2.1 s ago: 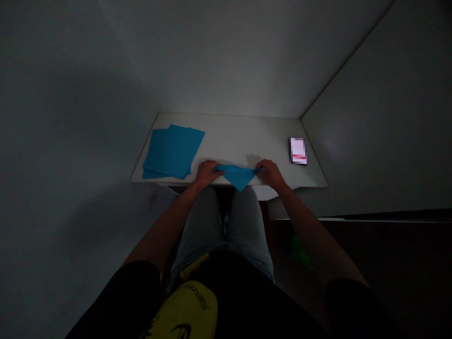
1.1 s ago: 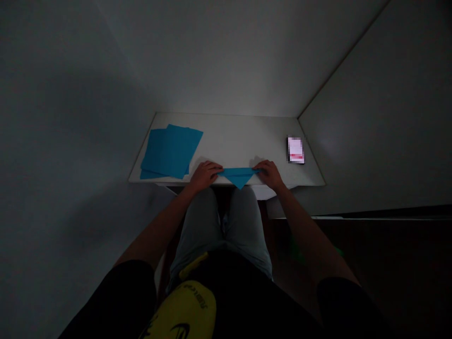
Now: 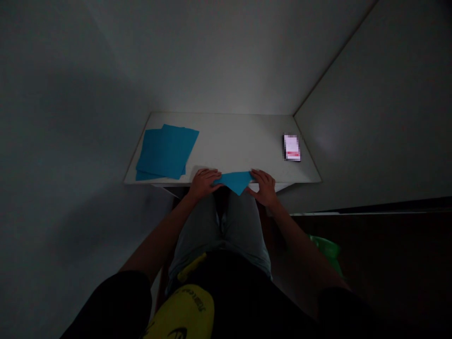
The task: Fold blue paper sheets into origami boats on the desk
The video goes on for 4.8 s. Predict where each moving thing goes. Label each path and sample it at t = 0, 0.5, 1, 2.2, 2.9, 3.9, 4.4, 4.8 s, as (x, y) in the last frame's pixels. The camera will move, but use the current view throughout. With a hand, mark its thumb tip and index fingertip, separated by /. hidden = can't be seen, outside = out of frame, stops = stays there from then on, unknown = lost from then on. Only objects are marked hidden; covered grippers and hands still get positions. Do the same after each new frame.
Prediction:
blue paper origami boat: (237, 182) (238, 158) (231, 122) (236, 126) (228, 136) (228, 142) (230, 133) (230, 129)
left hand: (220, 184)/(223, 179) (219, 158)/(217, 158) (222, 130)/(219, 129) (223, 134)/(221, 134) (221, 138)/(223, 134) (221, 136)/(223, 133) (220, 131)/(220, 122) (220, 129)/(223, 127)
right hand: (247, 187)/(249, 172) (251, 168)/(252, 168) (247, 123)/(246, 123) (241, 127)/(243, 120) (234, 139)/(231, 135) (234, 137)/(239, 139) (238, 129)/(241, 130) (239, 128)/(239, 125)

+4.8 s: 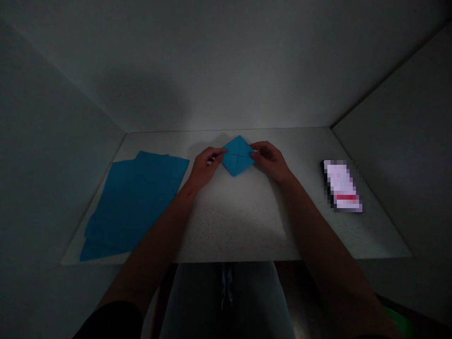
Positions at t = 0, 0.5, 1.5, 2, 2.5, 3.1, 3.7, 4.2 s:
blue paper origami boat: (237, 155) (236, 157) (235, 158) (235, 165) (237, 164) (236, 167) (236, 156) (233, 162)
left hand: (222, 156)/(225, 152) (225, 157)/(223, 151) (241, 181)/(234, 170) (238, 171)/(234, 161) (239, 173)/(234, 159) (230, 169)/(229, 154) (234, 165)/(229, 155) (230, 158)/(226, 155)
right hand: (250, 155)/(250, 147) (246, 162)/(246, 150) (238, 170)/(235, 152) (239, 168)/(238, 163) (237, 169)/(239, 158) (243, 167)/(240, 152) (246, 155)/(243, 154) (237, 166)/(239, 161)

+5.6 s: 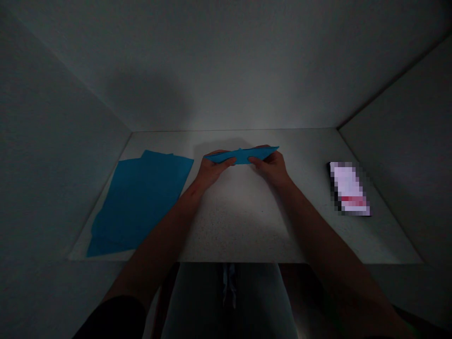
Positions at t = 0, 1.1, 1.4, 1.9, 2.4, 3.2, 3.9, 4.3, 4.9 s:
blue paper origami boat: (242, 155) (231, 156) (229, 153) (289, 119) (299, 130) stops
blue paper sheet: (143, 199) (143, 199) (143, 199) (143, 199) (143, 199) (138, 202) (142, 224) (247, 192) (249, 164)
left hand: (237, 159)/(231, 158) (200, 139)/(214, 148) (198, 138)/(212, 145) (206, 141)/(213, 145) (211, 142)/(217, 147) (157, 239)/(146, 212) (106, 223)/(133, 207) (251, 105)/(250, 106) (222, 145)/(210, 133)
right hand: (249, 158)/(255, 156) (254, 154)/(251, 150) (246, 164)/(246, 162) (287, 143)/(283, 142) (278, 153)/(285, 135) (260, 158)/(257, 156) (258, 155)/(257, 155) (293, 148)/(252, 153) (264, 151)/(260, 149)

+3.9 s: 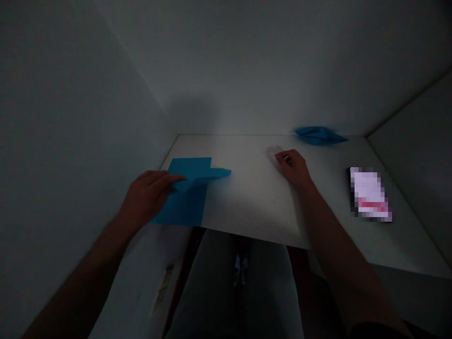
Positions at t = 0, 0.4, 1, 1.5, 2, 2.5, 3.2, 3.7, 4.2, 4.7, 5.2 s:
blue paper sheet: (198, 178) (257, 167) (266, 160) (260, 153) (262, 162) (256, 159) (257, 154) (258, 157) (261, 163) stops
left hand: (171, 184)/(183, 180) (268, 115)/(268, 116) (245, 146)/(236, 136) (243, 151)/(240, 147) (237, 146)/(240, 150) (243, 152)/(236, 141) (241, 147)/(238, 150) (239, 165)/(243, 164) (249, 166)/(249, 155) (254, 178)/(256, 165) (255, 177)/(259, 171)
right hand: (276, 156)/(276, 157) (306, 149)/(271, 154) (281, 153)/(279, 151) (277, 157)/(276, 152) (288, 148)/(279, 151) (276, 157)/(281, 142) (281, 151)/(284, 154) (278, 168)/(275, 165) (270, 169)/(269, 161) (268, 169)/(266, 161) (268, 170)/(273, 160)

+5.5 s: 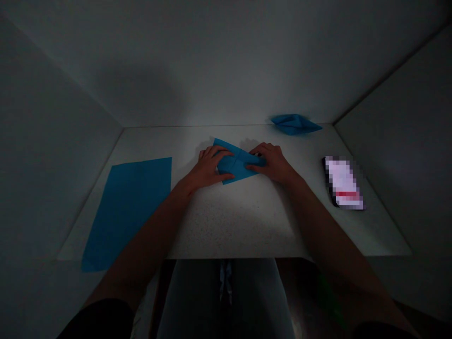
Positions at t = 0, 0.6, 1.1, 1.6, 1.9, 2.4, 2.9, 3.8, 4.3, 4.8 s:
blue paper sheet: (237, 163) (235, 168) (237, 162) (236, 164) (237, 165) (237, 168) (236, 171) (237, 158) (241, 157) (241, 153)
left hand: (232, 177)/(234, 156) (234, 179)/(231, 152) (233, 178)/(229, 150) (232, 177)/(227, 163) (231, 177)/(231, 159) (233, 184)/(227, 160) (233, 186)/(231, 155) (220, 153)/(217, 144) (224, 163)/(219, 143) (220, 159)/(219, 153)
right hand: (246, 166)/(248, 156) (245, 175)/(240, 169) (247, 170)/(241, 155) (247, 172)/(248, 167) (247, 181)/(249, 167) (248, 180)/(253, 169) (249, 169)/(246, 167) (257, 153)/(258, 153) (261, 152)/(264, 150) (261, 150)/(264, 150)

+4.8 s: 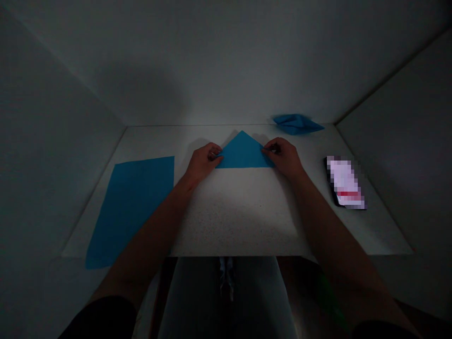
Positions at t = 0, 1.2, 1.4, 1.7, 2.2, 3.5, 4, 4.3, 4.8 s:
blue paper sheet: (243, 153) (239, 144) (238, 144) (237, 144) (238, 142) (240, 134) (240, 135) (243, 143) (236, 154)
left hand: (222, 158)/(221, 152) (221, 156)/(220, 150) (222, 153)/(220, 150) (221, 153)/(219, 148) (218, 147)/(210, 150) (218, 147)/(214, 141) (218, 144)/(214, 146) (217, 148)/(215, 149) (214, 145)/(213, 145)
right hand: (263, 150)/(265, 149) (266, 158)/(262, 143) (263, 157)/(260, 143) (259, 153)/(258, 150) (264, 144)/(268, 149) (265, 144)/(266, 135) (262, 146)/(263, 141) (264, 148)/(265, 136) (260, 156)/(258, 151)

